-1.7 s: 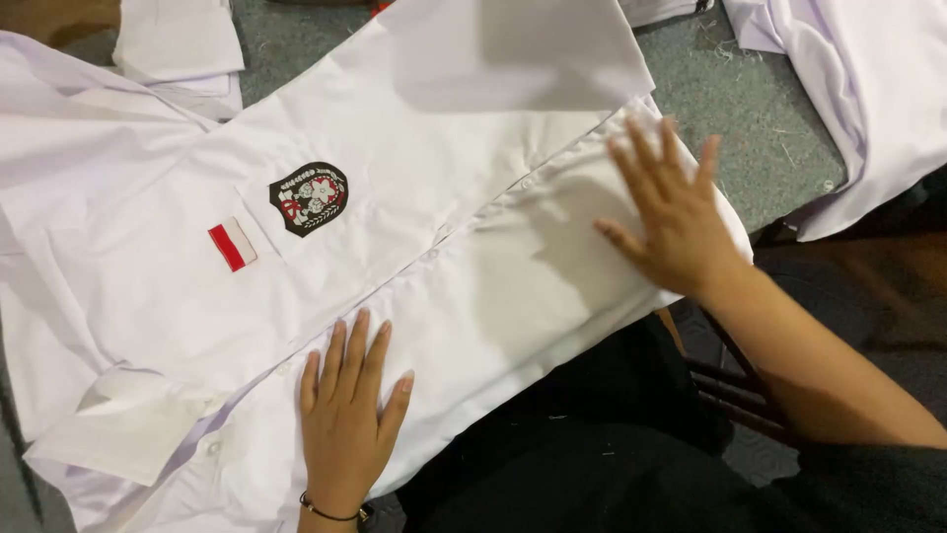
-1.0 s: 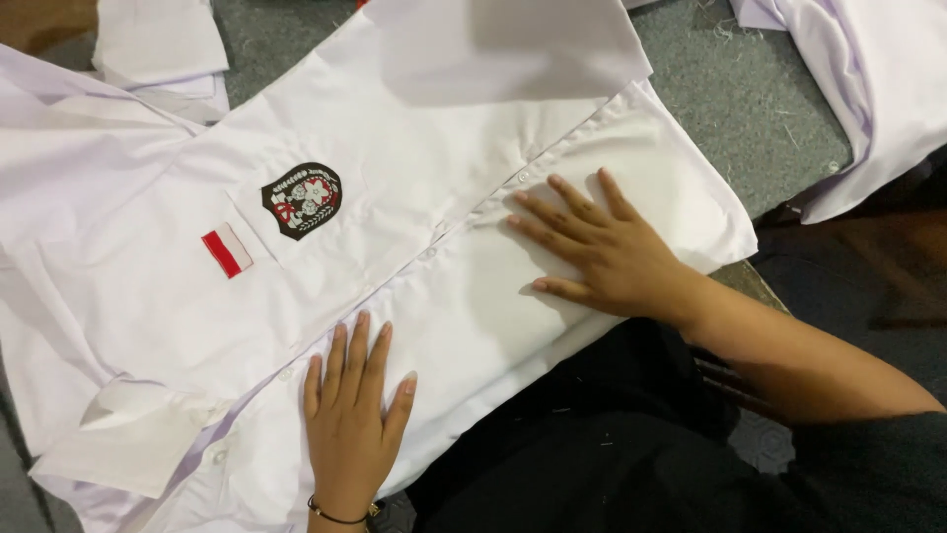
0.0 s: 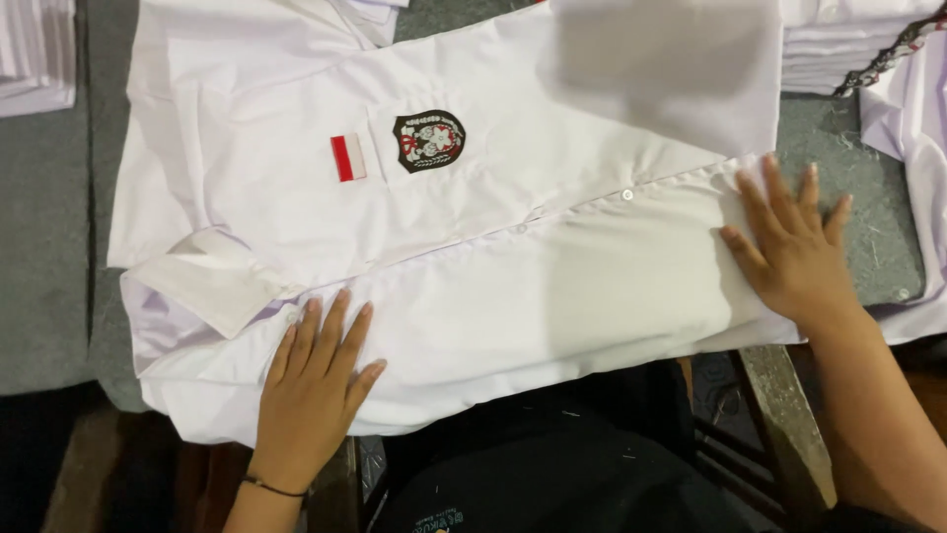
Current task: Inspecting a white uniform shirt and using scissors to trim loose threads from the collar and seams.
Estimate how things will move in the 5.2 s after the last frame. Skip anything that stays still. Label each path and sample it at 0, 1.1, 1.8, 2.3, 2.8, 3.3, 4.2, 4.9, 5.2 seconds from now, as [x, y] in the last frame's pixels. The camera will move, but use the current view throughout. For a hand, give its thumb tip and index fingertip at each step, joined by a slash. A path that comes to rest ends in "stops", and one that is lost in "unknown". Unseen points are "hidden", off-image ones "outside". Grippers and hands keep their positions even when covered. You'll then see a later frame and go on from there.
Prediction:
white uniform shirt with badge: [462, 225] [415, 250] [384, 275] [366, 269] [403, 243] [402, 242] [372, 257] stops
left hand: [380, 367]/[370, 309] [219, 417]/[178, 401] [63, 380]/[92, 338] [139, 404]/[109, 376] [260, 359]/[247, 347] [229, 375]/[240, 352] [224, 376]/[238, 389] [231, 367]/[232, 364] [223, 371]/[228, 362]

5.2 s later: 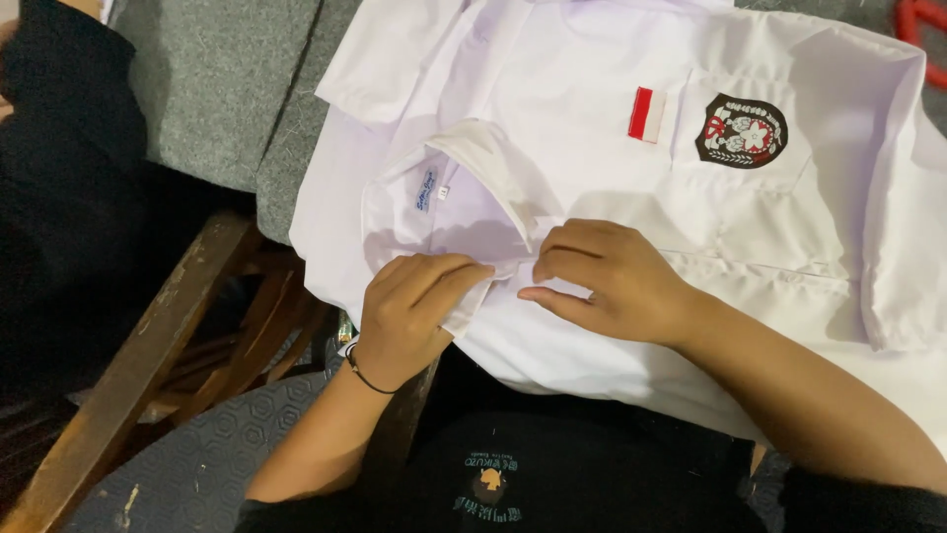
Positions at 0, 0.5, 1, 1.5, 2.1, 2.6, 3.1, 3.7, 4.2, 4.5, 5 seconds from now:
left hand: [480, 279]/[488, 273] [479, 272]/[490, 276] [484, 270]/[485, 272] [505, 277]/[506, 268] [501, 276]/[500, 265] [502, 278]/[505, 271] [502, 275]/[504, 273] [487, 274]/[508, 279] [492, 283]/[506, 290] [495, 294]/[498, 303] [519, 289]/[524, 280]
right hand: [528, 290]/[534, 280] [535, 260]/[526, 271] [521, 268]/[523, 259] [527, 262]/[529, 265] [537, 250]/[539, 252] [520, 267]/[522, 270] [525, 266]/[529, 266] [530, 266]/[541, 270] [535, 286]/[539, 271] [531, 265]/[546, 274] [537, 273]/[551, 281]

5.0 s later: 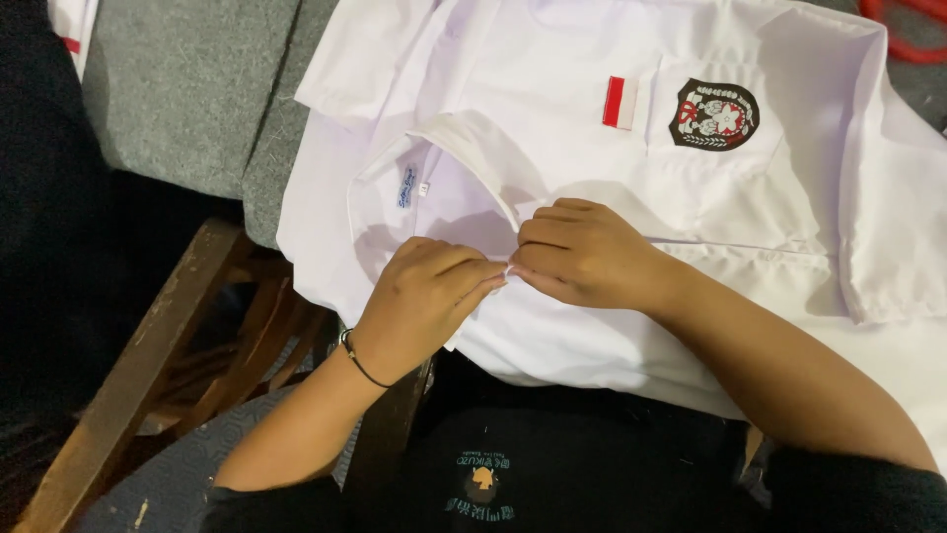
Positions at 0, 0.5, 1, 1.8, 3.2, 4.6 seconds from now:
white uniform shirt with badge: [681, 230] [674, 228] [669, 228] [649, 224] [647, 239] [649, 245]
red-handled scissors: [892, 15] [892, 15] [892, 15] outside [884, 109] [595, 242]
left hand: [496, 277]/[502, 269] [490, 279]/[495, 270] [499, 270]/[494, 271] [453, 274]/[462, 281] [457, 276]/[457, 283] [462, 278]/[467, 286]
right hand: [513, 260]/[528, 268] [513, 263]/[509, 263] [507, 261]/[507, 257] [942, 7]/outside [914, 241]/[908, 159] [659, 253]/[615, 232]

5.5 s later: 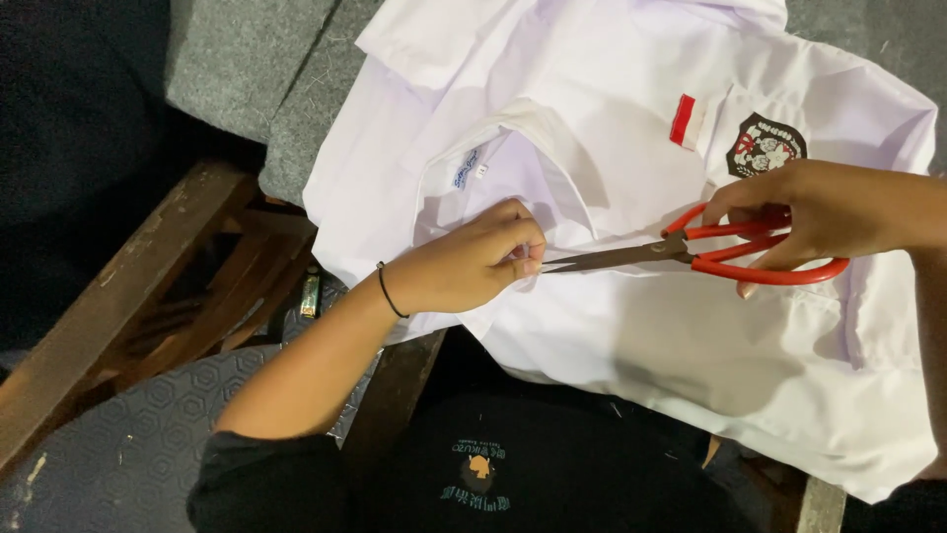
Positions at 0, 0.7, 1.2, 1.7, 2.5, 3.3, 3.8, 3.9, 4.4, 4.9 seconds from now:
white uniform shirt with badge: [710, 264] [710, 263] [713, 263] [731, 258] [759, 245] [776, 248] [867, 271] [761, 248] [788, 236] [789, 227]
red-handled scissors: [684, 249] [646, 252] [752, 241] [922, 37] [921, 57] [941, 45] stops
left hand: [525, 261]/[531, 270] [528, 266]/[531, 275] [528, 241]/[523, 251] [522, 285]/[511, 295] [504, 374]/[531, 302] [549, 236]/[548, 219] [689, 320]/[690, 269] [845, 281]/[849, 259] [803, 57]/[853, 22] [815, 32]/[815, 32]
right hand: [744, 268]/[692, 236] [688, 259]/[647, 252] [819, 263]/[774, 223] [924, 24]/outside [941, 58]/outside [592, 207]/[603, 207] [838, 58]/[881, 17] [821, 64]/[841, 38] [827, 65]/[840, 55] [828, 57]/[835, 49]

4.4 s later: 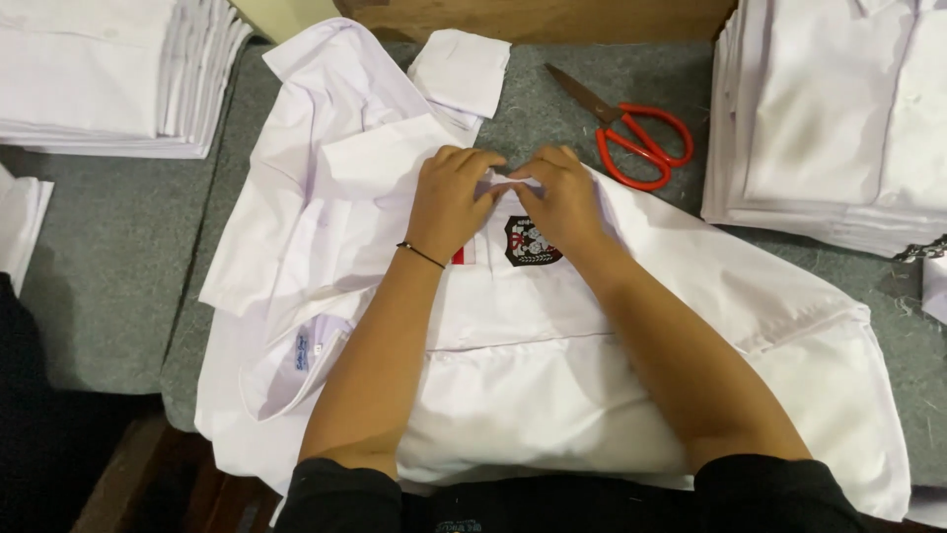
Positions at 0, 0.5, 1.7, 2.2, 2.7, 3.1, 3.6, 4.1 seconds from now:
red-handled scissors: [618, 121] [618, 121] [616, 119] [631, 95] [588, 201] [573, 207] [569, 221] [556, 225]
left hand: [494, 189]/[505, 161] [492, 172]/[492, 172] [485, 174]/[483, 183] [476, 174]/[483, 180] [478, 169]/[481, 181] [480, 168]/[479, 179] [483, 170]/[484, 174] [479, 170]/[486, 171]
right hand: [518, 185]/[515, 179] [513, 181]/[510, 178] [617, 157]/[651, 121] [626, 137]/[661, 109] [583, 232]/[608, 191] [568, 243]/[601, 206] [559, 252]/[603, 230] [548, 253]/[593, 242]

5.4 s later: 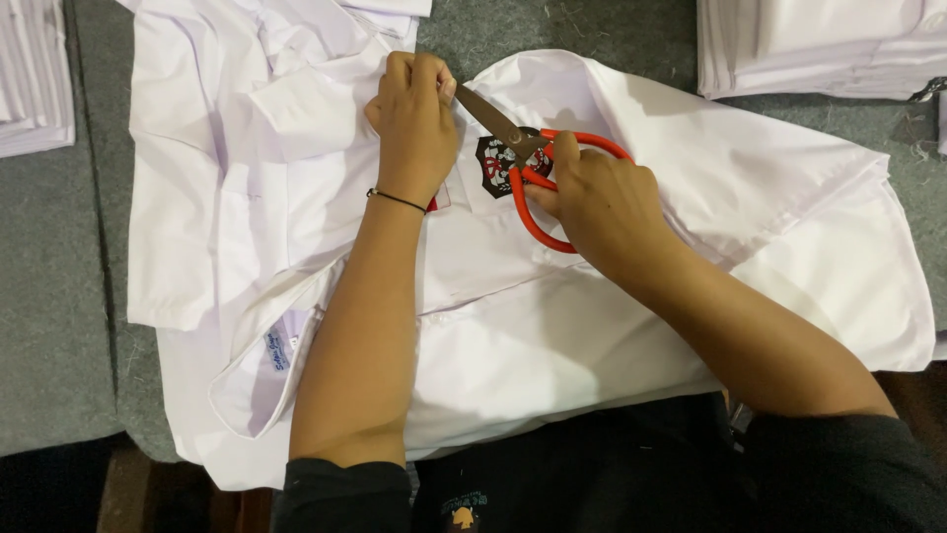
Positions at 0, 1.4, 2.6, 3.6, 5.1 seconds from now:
red-handled scissors: [533, 151] [545, 132] [531, 141] [524, 144] [583, 44]
left hand: [421, 112]/[446, 95] [441, 118]/[426, 88] [440, 100]/[422, 101] [439, 106]/[425, 102] [417, 79]/[425, 78]
right hand: [529, 186]/[574, 167] [542, 172]/[585, 129] [529, 181]/[569, 142] [517, 177]/[566, 150] [573, 87]/[602, 48]

